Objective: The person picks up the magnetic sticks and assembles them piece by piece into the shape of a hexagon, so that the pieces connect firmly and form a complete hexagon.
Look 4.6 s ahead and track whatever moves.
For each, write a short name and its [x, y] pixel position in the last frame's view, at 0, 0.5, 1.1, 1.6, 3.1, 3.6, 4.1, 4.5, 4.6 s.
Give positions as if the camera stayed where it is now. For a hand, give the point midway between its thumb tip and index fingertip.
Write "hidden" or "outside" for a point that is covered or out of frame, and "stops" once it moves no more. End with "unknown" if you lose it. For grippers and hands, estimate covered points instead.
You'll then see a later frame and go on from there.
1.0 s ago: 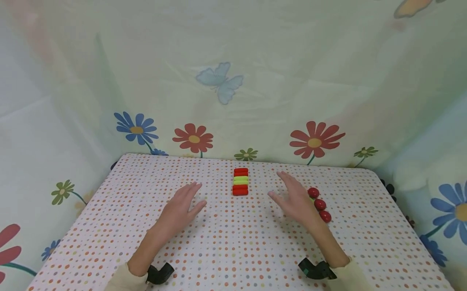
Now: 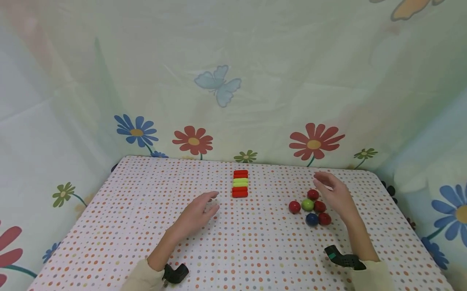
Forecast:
red magnetic stick: [240, 195] [241, 195] [241, 196] [240, 196] [213, 195] [214, 199] [217, 203] stops
red magnetic ball: [313, 195] [313, 195] [311, 194] [312, 194] [267, 192] [251, 201] [249, 201] stops
left hand: [229, 199] [250, 195] [248, 195] [248, 198] [219, 192] [223, 195] [229, 200] stops
right hand: [325, 177] [326, 185] [320, 191] [320, 191] [281, 185] [265, 196] [263, 197] stops

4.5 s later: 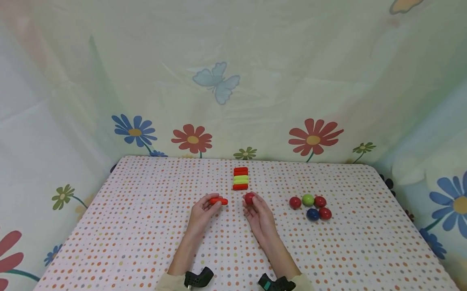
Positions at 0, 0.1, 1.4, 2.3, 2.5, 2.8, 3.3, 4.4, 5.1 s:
red magnetic stick: [219, 201] [219, 202] [220, 202] [221, 203] [222, 204] [223, 204] [221, 206] [218, 213] [215, 210]
red magnetic ball: [250, 198] [249, 198] [237, 205] [236, 205] [236, 205] [236, 204] [235, 205] [228, 208] [223, 203]
left hand: [230, 198] [230, 198] [230, 200] [232, 200] [233, 201] [233, 202] [237, 204] [242, 206] [237, 202]
right hand: [263, 194] [262, 194] [246, 203] [246, 203] [246, 203] [246, 203] [246, 203] [243, 205] [244, 206]

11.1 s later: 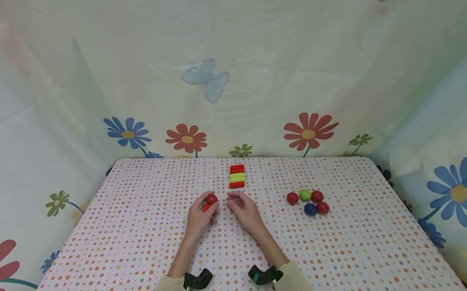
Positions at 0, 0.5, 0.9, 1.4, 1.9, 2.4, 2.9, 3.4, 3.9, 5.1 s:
red magnetic stick: [236, 185] [235, 185] [235, 186] [236, 188] [236, 191] [232, 192] [229, 194] [227, 196] [227, 196] [225, 199]
right hand: [238, 197] [246, 186] [245, 187] [245, 190] [245, 190] [240, 191] [237, 193] [237, 194] [237, 193] [239, 190]

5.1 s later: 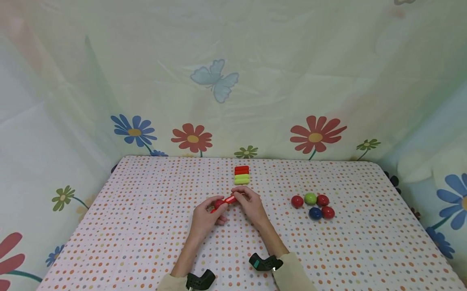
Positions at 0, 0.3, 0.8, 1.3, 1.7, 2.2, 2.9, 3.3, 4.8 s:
left hand: [235, 202] [236, 200] [227, 196] [230, 196] [236, 200] [233, 201] [239, 205] [241, 208] [241, 208]
right hand: [243, 191] [245, 188] [250, 187] [249, 188] [249, 188] [250, 195] [290, 199] [308, 195] [304, 198]

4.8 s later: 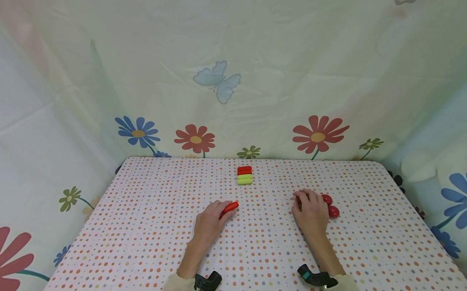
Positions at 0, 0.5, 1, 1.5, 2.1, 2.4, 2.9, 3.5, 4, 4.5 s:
red magnetic stick: [231, 207] [231, 207] [231, 207] [231, 207] [232, 207] [231, 207] [232, 207] [232, 207] [238, 214] [239, 214]
red magnetic ball: [298, 201] [296, 200] [292, 201] [289, 202] [284, 204] [285, 203] [284, 203] [284, 203] [253, 211] [252, 211]
left hand: [244, 208] [244, 208] [244, 208] [244, 208] [244, 209] [244, 209] [244, 209] [244, 209] [250, 216] [251, 216]
right hand: [307, 198] [304, 197] [300, 198] [296, 200] [290, 202] [289, 202] [288, 201] [289, 199] [261, 208] [259, 210]

